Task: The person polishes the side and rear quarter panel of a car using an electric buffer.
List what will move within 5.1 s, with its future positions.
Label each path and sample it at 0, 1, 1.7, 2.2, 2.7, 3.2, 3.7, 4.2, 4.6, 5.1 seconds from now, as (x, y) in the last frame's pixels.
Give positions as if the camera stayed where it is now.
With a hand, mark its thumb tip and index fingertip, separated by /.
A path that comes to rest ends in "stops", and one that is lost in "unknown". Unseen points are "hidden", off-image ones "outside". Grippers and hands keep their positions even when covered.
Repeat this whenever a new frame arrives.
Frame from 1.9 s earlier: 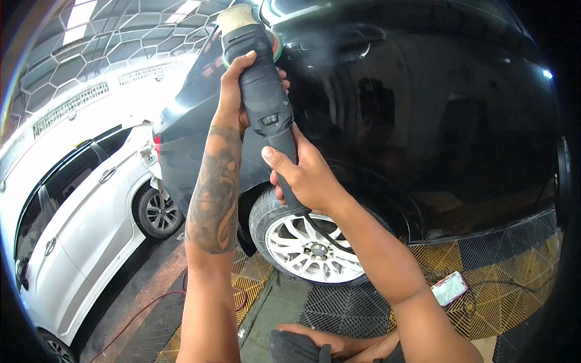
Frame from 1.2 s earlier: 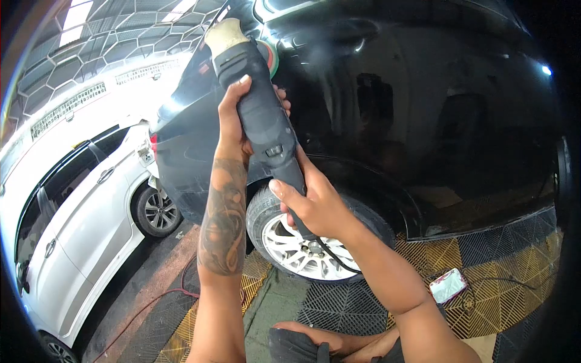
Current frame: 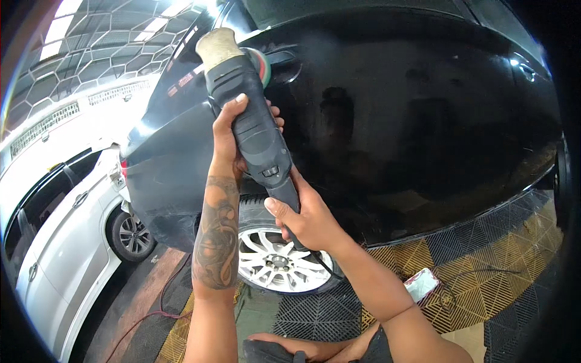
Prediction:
black electric buffer with green pad: (251, 123) (244, 189) (265, 210) (321, 226) (236, 202) (236, 205) (259, 216) (237, 202) (259, 222) (229, 191)
left hand: (241, 97)/(269, 104) (242, 196)/(262, 180) (266, 230)/(276, 212) (318, 255)/(320, 237) (235, 212)/(246, 199) (234, 217)/(248, 202) (259, 234)/(270, 220) (236, 214)/(248, 201) (257, 239)/(267, 225) (226, 191)/(247, 185)
right hand: (268, 204)/(280, 165) (275, 261)/(281, 244) (278, 282)/(281, 272) (305, 294)/(309, 289) (261, 268)/(265, 255) (257, 271)/(261, 260) (269, 281)/(273, 270) (257, 269)/(260, 258) (268, 288)/(273, 278) (269, 263)/(274, 245)

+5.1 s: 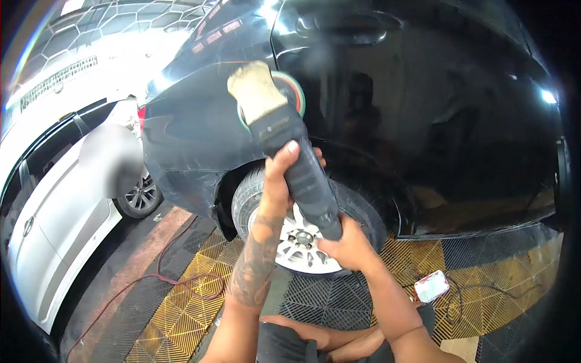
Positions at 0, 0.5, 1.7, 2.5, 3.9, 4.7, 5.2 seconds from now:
black electric buffer with green pad: (287, 147) (379, 140) (369, 135) (422, 157) (406, 203) (414, 218) (367, 183)
left hand: (291, 145)/(309, 144) (392, 149)/(394, 142) (381, 137)/(383, 131) (416, 183)/(403, 182) (334, 359)/(349, 350) (332, 356)/(328, 356) (378, 217)/(367, 195)
right hand: (319, 240)/(323, 220) (441, 232)/(445, 217) (470, 196)/(469, 183) (390, 247)/(393, 231) (355, 276)/(361, 262) (364, 279)/(370, 268) (350, 266)/(355, 267)

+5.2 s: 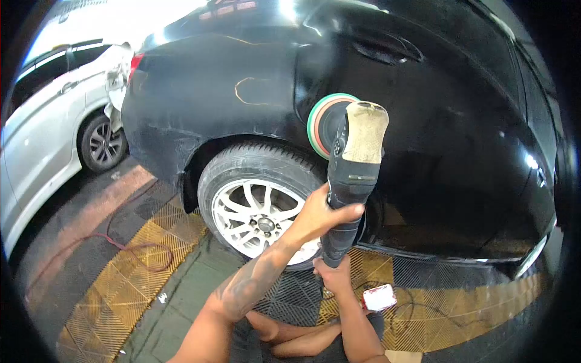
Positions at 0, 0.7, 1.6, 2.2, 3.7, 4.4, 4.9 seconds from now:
black electric buffer with green pad: (350, 181) (364, 124) (368, 128) (349, 126) (343, 138) (381, 188) (295, 132)
left hand: (361, 212)/(350, 192) (376, 126)/(379, 123) (379, 125)/(380, 123) (367, 134)/(370, 129) (356, 146)/(362, 144) (393, 211)/(391, 200) (307, 140)/(315, 139)
right hand: (315, 259)/(319, 260) (423, 219)/(425, 206) (449, 210)/(447, 197) (384, 219)/(386, 206) (347, 242)/(344, 231) (339, 268)/(343, 264) (286, 232)/(296, 217)

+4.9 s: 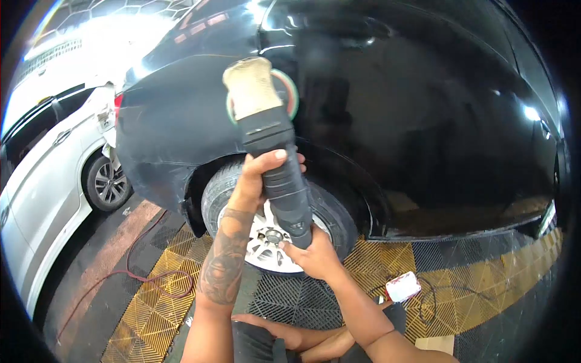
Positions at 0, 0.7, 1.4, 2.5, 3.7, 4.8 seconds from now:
black electric buffer with green pad: (271, 145) (319, 191) (368, 238) (395, 247) (360, 147) (310, 149)
left hand: (280, 153)/(293, 148) (332, 218)/(334, 200) (379, 264)/(374, 245) (395, 272)/(390, 251) (386, 158)/(377, 152) (294, 60)/(297, 55)
right hand: (284, 246)/(293, 229) (302, 272)/(305, 266) (311, 284)/(316, 281) (323, 287)/(327, 285) (351, 248)/(357, 227) (326, 247)/(330, 220)

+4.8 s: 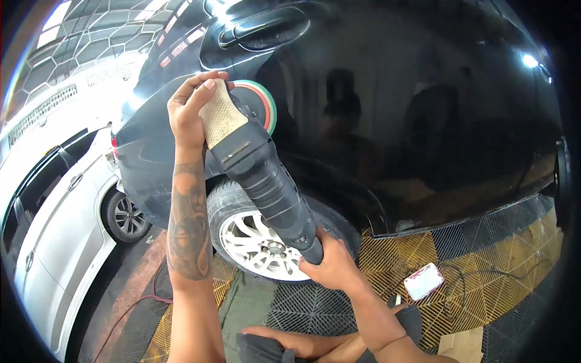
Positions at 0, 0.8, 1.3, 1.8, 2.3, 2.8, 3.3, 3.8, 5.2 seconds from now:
black electric buffer with green pad: (254, 165) (380, 217) (252, 193) (343, 217) (288, 239) (329, 262) (316, 266) (319, 207) (280, 199)
left hand: (211, 82)/(218, 73) (423, 168)/(419, 156) (225, 125)/(231, 115) (369, 175)/(369, 163) (212, 189)/(216, 177) (235, 252)/(239, 239) (216, 254)/(220, 240) (306, 155)/(312, 137) (261, 129)/(267, 117)
right hand: (302, 261)/(307, 230) (342, 294)/(346, 284) (285, 274)/(290, 254) (316, 289)/(319, 283) (288, 266)/(300, 244) (321, 272)/(323, 264) (310, 270)/(322, 244) (318, 271)/(331, 252) (299, 274)/(305, 263)

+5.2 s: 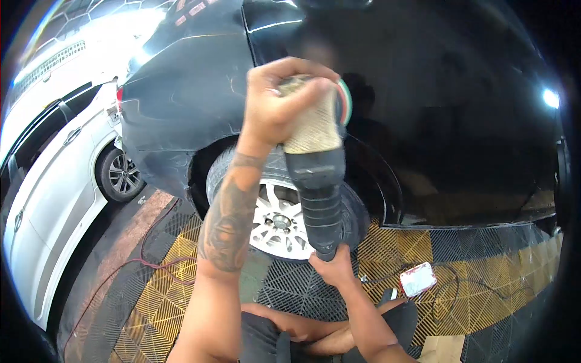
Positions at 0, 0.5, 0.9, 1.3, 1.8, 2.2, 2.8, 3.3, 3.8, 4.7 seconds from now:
black electric buffer with green pad: (316, 168) (259, 101) (243, 66) (305, 83) (426, 84) (447, 87) (451, 90) (461, 88) (417, 112) (475, 85)
left hand: (325, 85)/(329, 75) (216, 15)/(226, 10) outside outside outside outside outside outside outside (504, 102)/(497, 95)
right hand: (313, 253)/(319, 243) (307, 212)/(313, 187) (280, 179)/(290, 153) (335, 207)/(342, 177) (432, 212)/(428, 186) (449, 215)/(444, 190) (465, 213)/(457, 191) (463, 211)/(459, 188) (411, 238)/(417, 203) (477, 212)/(474, 195)

